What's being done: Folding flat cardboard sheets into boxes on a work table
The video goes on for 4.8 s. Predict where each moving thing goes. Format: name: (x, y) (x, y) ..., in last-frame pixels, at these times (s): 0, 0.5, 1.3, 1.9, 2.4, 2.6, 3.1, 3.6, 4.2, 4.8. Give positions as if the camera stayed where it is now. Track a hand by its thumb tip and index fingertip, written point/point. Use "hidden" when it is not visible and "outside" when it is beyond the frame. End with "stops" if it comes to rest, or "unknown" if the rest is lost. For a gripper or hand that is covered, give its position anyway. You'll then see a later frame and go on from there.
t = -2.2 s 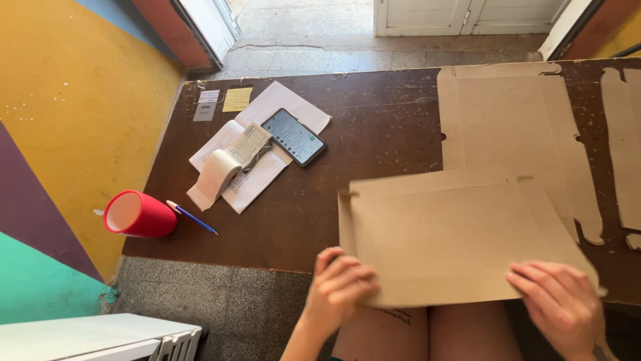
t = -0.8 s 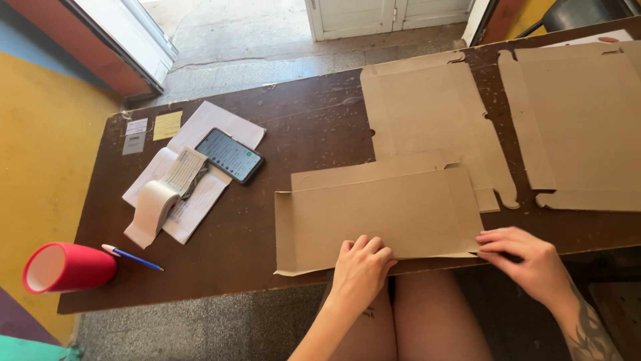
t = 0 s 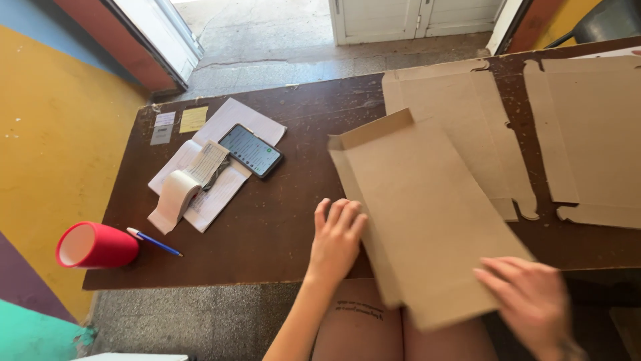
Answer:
brown cardboard box blank (tray): (426, 216) (399, 204) (394, 194) (400, 201) (404, 223) (398, 222) (395, 213) (391, 190) (423, 189) (421, 183)
left hand: (351, 231)/(366, 223) (382, 297)/(362, 295) (359, 262)/(349, 270) (432, 291)/(432, 297) (332, 292)/(334, 301) (330, 291)/(330, 274) (342, 259)/(322, 262) (380, 280)/(381, 270) (419, 272)/(407, 278) (412, 266)/(415, 266)
right hand: (496, 277)/(477, 271) (448, 281)/(446, 277) (465, 272)/(464, 268) (443, 309)/(449, 313) (472, 267)/(463, 255) (454, 282)/(454, 253) (446, 240)/(460, 235) (422, 264)/(418, 229) (447, 294)/(449, 290) (439, 278)/(441, 276)

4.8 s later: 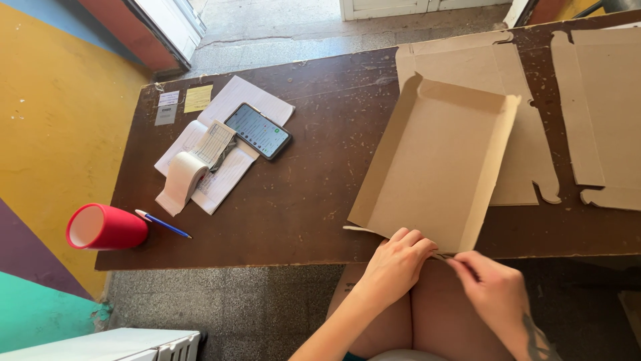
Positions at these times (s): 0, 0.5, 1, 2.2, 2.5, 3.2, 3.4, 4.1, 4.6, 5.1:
brown cardboard box blank (tray): (439, 165) (424, 157) (403, 164) (427, 185) (419, 185) (425, 178) (431, 171) (434, 173) (427, 168) (431, 157)
left hand: (427, 251)/(430, 251) (379, 246)/(384, 252) (412, 261)/(407, 266) (479, 248)/(473, 254) (479, 242)/(476, 245) (359, 246)/(369, 242) (412, 260)/(412, 257) (435, 253)/(421, 259) (441, 249)/(429, 254) (394, 243)/(398, 248)
right hand: (454, 263)/(456, 262) (490, 236)/(491, 229) (492, 226)/(487, 211) (514, 266)/(512, 263) (504, 257)/(505, 257) (521, 217)/(529, 194) (471, 239)/(472, 212) (470, 270)/(465, 269) (458, 261)/(451, 258) (490, 238)/(488, 228)

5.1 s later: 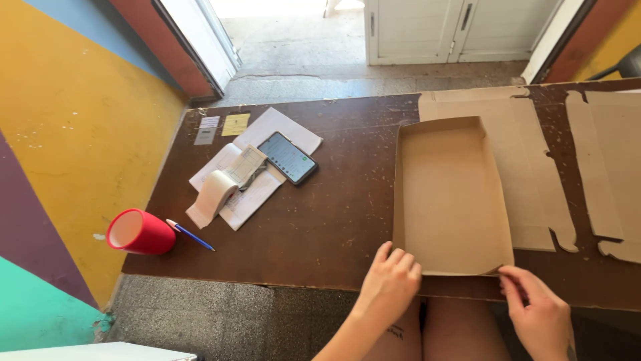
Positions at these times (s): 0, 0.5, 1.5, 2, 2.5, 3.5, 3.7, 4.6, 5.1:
brown cardboard box blank (tray): (449, 196) (407, 220) (406, 219) (452, 227) (573, 189) outside stops
flat die-cut cardboard sheet: (511, 160) (511, 160) (511, 160) (511, 160) (511, 160) (511, 160) (506, 160) (486, 176) (433, 235)
left hand: (409, 275)/(412, 281) (442, 297)/(451, 292) (427, 286)/(452, 282) (439, 302)/(438, 314) (443, 262)/(441, 234) (450, 242)/(439, 219) (445, 237)/(426, 208) (421, 226)/(412, 222) (380, 284)/(362, 256)
right hand: (504, 280)/(502, 269) (475, 304)/(476, 291) (472, 289)/(472, 291) (516, 305)/(513, 297) (616, 280)/(618, 279) (548, 234)/(556, 219) (543, 232)/(548, 221) (528, 259)/(542, 243) (491, 287)/(497, 269)

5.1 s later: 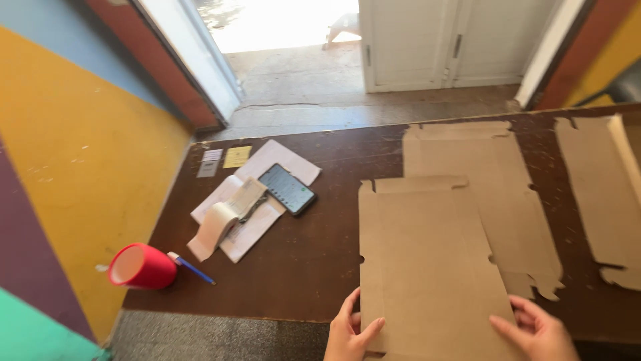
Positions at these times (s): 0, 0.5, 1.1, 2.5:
flat die-cut cardboard sheet: (429, 271) (430, 271) (438, 275) (391, 259)
left hand: (382, 318)/(364, 288) (384, 314)/(381, 290) (426, 228)/(385, 200) (399, 269)/(385, 244)
right hand: (497, 320)/(502, 300) (482, 323)/(492, 296) (483, 325)/(491, 296) (424, 214)/(446, 189)

